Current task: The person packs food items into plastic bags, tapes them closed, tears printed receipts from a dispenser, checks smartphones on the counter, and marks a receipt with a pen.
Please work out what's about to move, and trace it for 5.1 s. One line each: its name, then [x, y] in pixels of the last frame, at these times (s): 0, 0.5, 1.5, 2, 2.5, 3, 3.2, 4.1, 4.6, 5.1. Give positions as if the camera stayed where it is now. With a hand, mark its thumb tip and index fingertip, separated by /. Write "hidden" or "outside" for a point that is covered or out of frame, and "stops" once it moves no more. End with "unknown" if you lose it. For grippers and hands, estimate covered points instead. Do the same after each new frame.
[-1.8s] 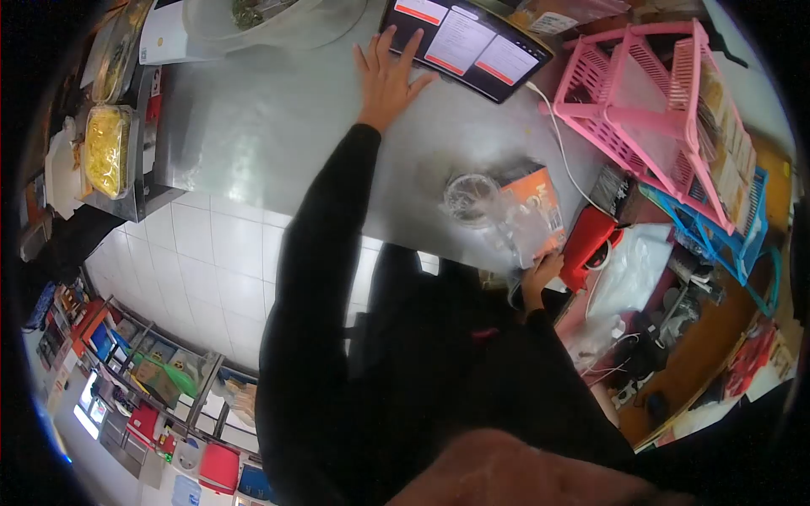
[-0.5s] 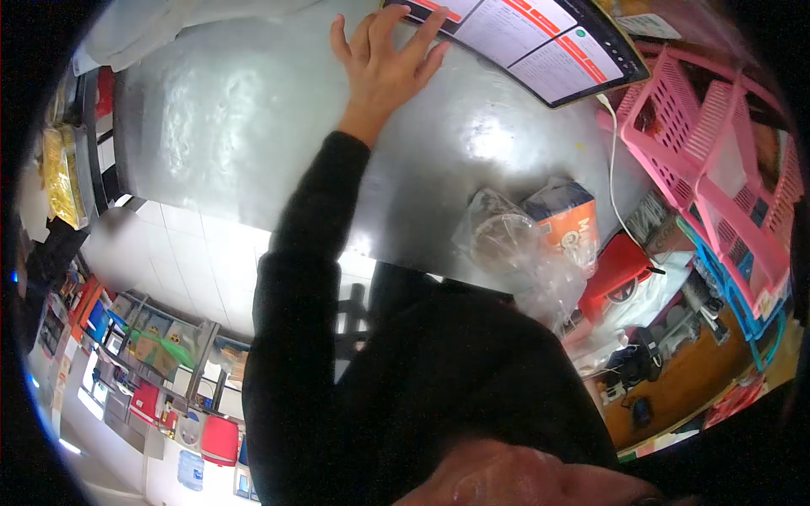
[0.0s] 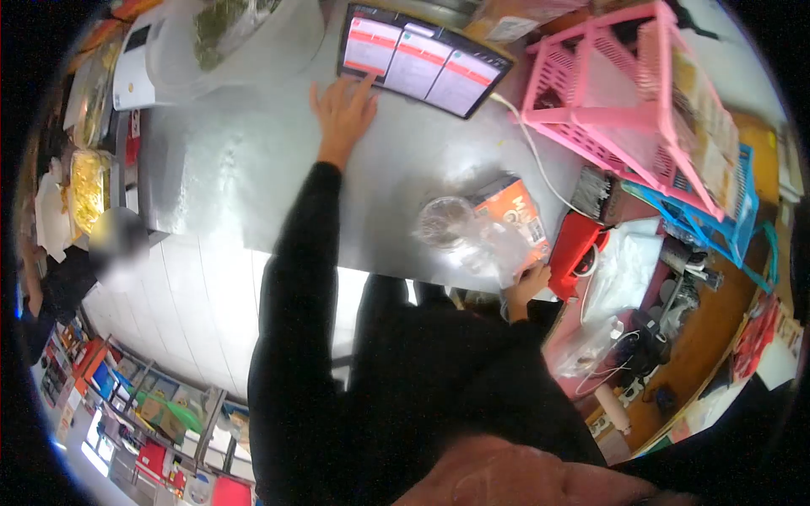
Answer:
clear plastic bag with orange food box and cup: [491, 230] [481, 192] [538, 367] [541, 359] [550, 399] stops
white printed receipt: hidden hidden outside outside outside outside outside [530, 492] [527, 496] [540, 485]
left hand: [374, 96]/[372, 76] [458, 256]/[459, 215] [544, 423]/[560, 421] [557, 414]/[581, 411] [558, 464]/[565, 466] outside outside [544, 495]/[533, 497] [541, 498]/[530, 501] [547, 490]/[545, 489]
right hand: [524, 261]/[534, 261] [509, 251]/[516, 229] [538, 425]/[544, 420] [542, 501]/[542, 502] outside outside outside outside outside outside

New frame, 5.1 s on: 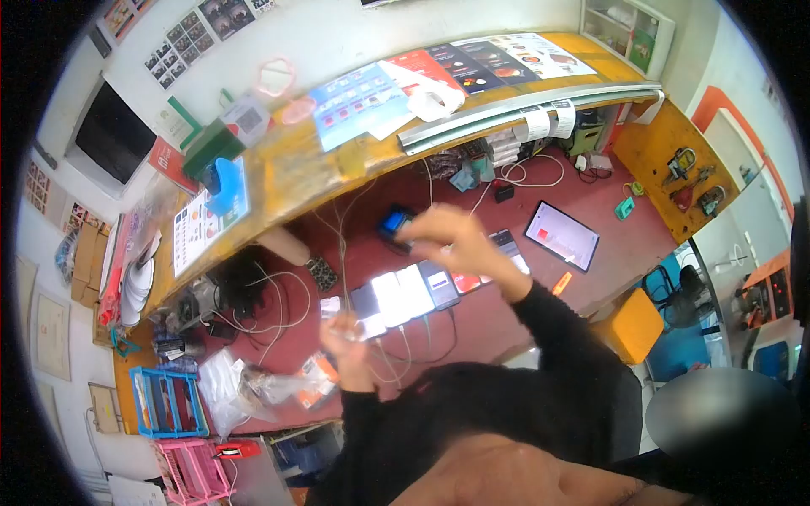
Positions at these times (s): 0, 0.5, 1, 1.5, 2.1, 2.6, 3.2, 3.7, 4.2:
white printed receipt: [395, 200] [367, 186] [358, 371] [386, 381] [378, 425] [331, 443] hidden hidden hidden
white printed receipt: [537, 124] [537, 124] [537, 122] [499, 206] [446, 244] [256, 350] [272, 444] [307, 505] [297, 505]
left hand: [332, 317]/[333, 323] [331, 324]/[360, 311] [349, 348]/[344, 341] [378, 353]/[375, 348] [382, 419]/[386, 420] [307, 451]/[324, 435] [257, 463]/[254, 454] outside outside/[279, 505]
right hand: [420, 249]/[408, 235] [378, 210]/[389, 205] [527, 127]/[544, 123] [505, 250]/[608, 205] [420, 306]/[447, 268] [235, 407]/[210, 374] [260, 461]/[240, 448] [231, 449]/[235, 448] [250, 452]/[254, 447]

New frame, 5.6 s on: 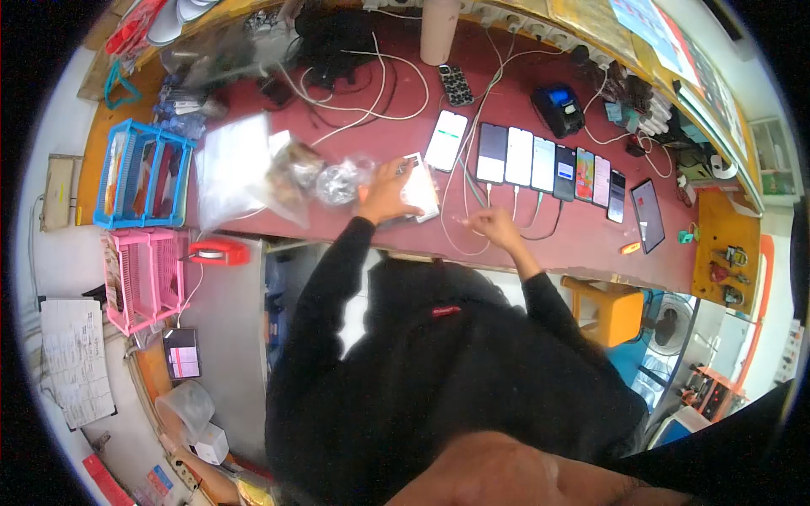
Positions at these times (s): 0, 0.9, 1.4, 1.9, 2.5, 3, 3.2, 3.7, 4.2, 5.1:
white printed receipt: [419, 186] [433, 194] [429, 205] [424, 200] [411, 190] [412, 188] [416, 184] [418, 193] stops
pale pink drinking bottle: [439, 30] [439, 30] [439, 30] [439, 30] [439, 30] [439, 30] [427, 38] [518, 94] [624, 264] [661, 271]
left hand: [421, 212]/[412, 159] [412, 205]/[403, 156] [399, 208]/[407, 158] [402, 196]/[404, 152] [386, 169]/[384, 138] [378, 173]/[379, 152] [373, 170]/[374, 153] [379, 129]/[380, 127] [563, 184]/[577, 174] [566, 190]/[578, 173]
right hand: [467, 223]/[470, 223] [438, 192]/[441, 202] [445, 137]/[455, 120] [440, 109]/[463, 93] [446, 9]/outside [438, 7]/outside [434, 8]/outside [490, 55]/[532, 39] [663, 247]/[677, 237] [699, 264]/[709, 255]

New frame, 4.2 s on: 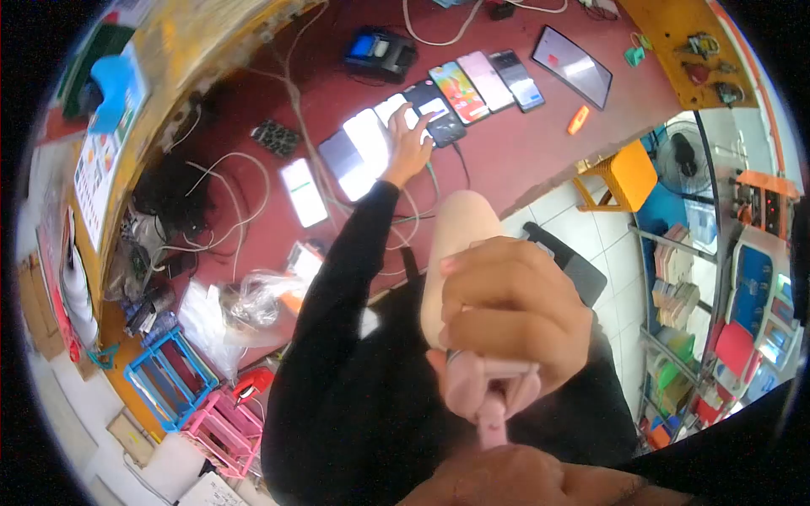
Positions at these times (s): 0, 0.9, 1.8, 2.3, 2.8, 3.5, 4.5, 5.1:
pale pink drinking bottle: [475, 297] [592, 225] [601, 235] [604, 234] [598, 244] [580, 260] outside outside
left hand: [427, 140]/[433, 116] [440, 138]/[437, 110] [398, 140]/[388, 116] [394, 137]/[382, 113] [377, 151]/[365, 128] [355, 180]/[339, 158] [353, 222]/[336, 212] [360, 208]/[341, 197]
right hand: [439, 349]/[457, 322] [617, 255]/[636, 229] [616, 276]/[638, 251] [617, 284]/[640, 258] [612, 316]/[638, 291] [600, 361]/[627, 339] outside outside

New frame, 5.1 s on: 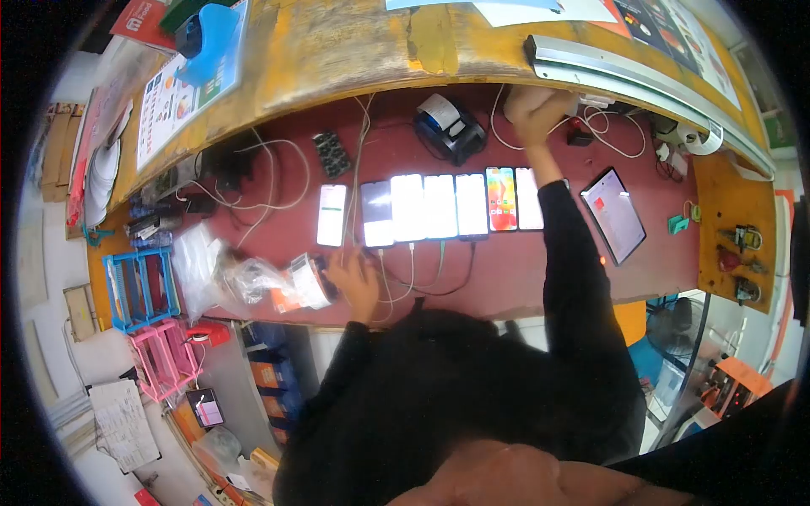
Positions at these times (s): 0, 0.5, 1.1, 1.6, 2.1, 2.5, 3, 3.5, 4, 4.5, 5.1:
white printed receipt: [710, 137] [710, 137] [710, 137] [710, 137] [710, 137] [702, 143] [609, 120] [490, 206] [490, 206] [490, 206] [481, 140]
white printed receipt: [438, 111] [438, 111] [444, 101] [460, 222] [562, 270] [695, 174] [610, 153] [629, 116] [639, 102] [649, 109] [649, 109]
left hand: [369, 263]/[358, 247] [363, 274]/[352, 258] [360, 276]/[349, 264] [464, 279]/[470, 266] [535, 358]/[544, 339] [473, 319]/[484, 296] [449, 313]/[457, 292] [422, 313]/[428, 292] [421, 310]/[428, 292] [417, 306]/[424, 289] [392, 294]/[396, 278]
right hand: [507, 86]/[536, 66] [432, 138]/[463, 110] [440, 95]/[447, 89] [466, 212]/[453, 202] [640, 293]/[620, 261] [727, 146]/[723, 130] [623, 131]/[608, 97] [647, 119]/[653, 92] [656, 125]/[654, 100] [613, 135]/[621, 115] [482, 129]/[492, 121]

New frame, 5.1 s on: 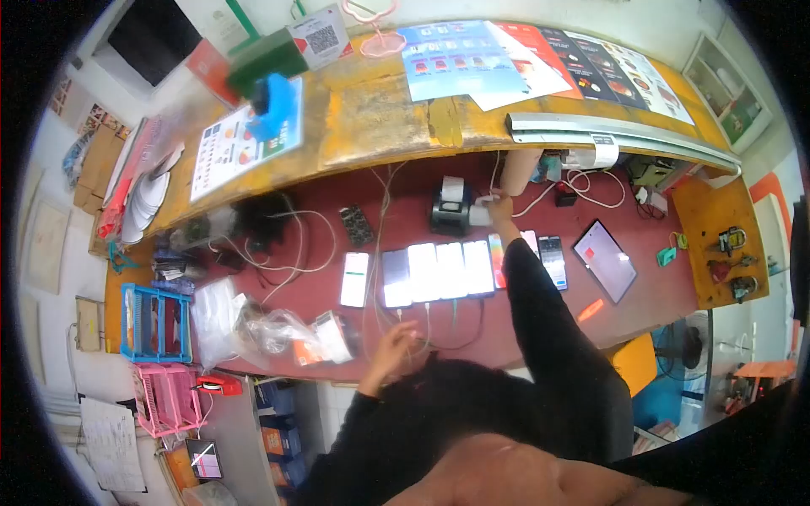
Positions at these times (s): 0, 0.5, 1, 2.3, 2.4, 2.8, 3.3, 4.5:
clear plastic bag with orange food box and cup: [308, 338] [308, 338] [308, 338] [307, 336] [305, 335] [294, 325] stops
white printed receipt: [332, 338] [332, 338] [332, 338] [329, 330] [328, 331] [312, 310] [317, 320] [317, 320]
white printed receipt: [482, 210] [544, 206] [541, 164] [525, 164] stops
white printed receipt: [452, 190] [452, 190] [452, 190] [451, 189] [452, 189] [456, 208] [425, 318] [514, 346]
left hand: [413, 335]/[416, 323] [439, 321]/[441, 311] [437, 340]/[440, 327] [359, 353]/[344, 335] [344, 356]/[336, 332] [328, 331]/[316, 306] [418, 321]/[415, 315] [508, 359]/[522, 337]
right hand: [483, 200]/[491, 193] [560, 210]/[559, 197] [564, 157]/[565, 135] [455, 199]/[465, 189] [453, 196]/[466, 185] [463, 211]/[465, 202] [433, 290]/[437, 279] [584, 306]/[585, 307]

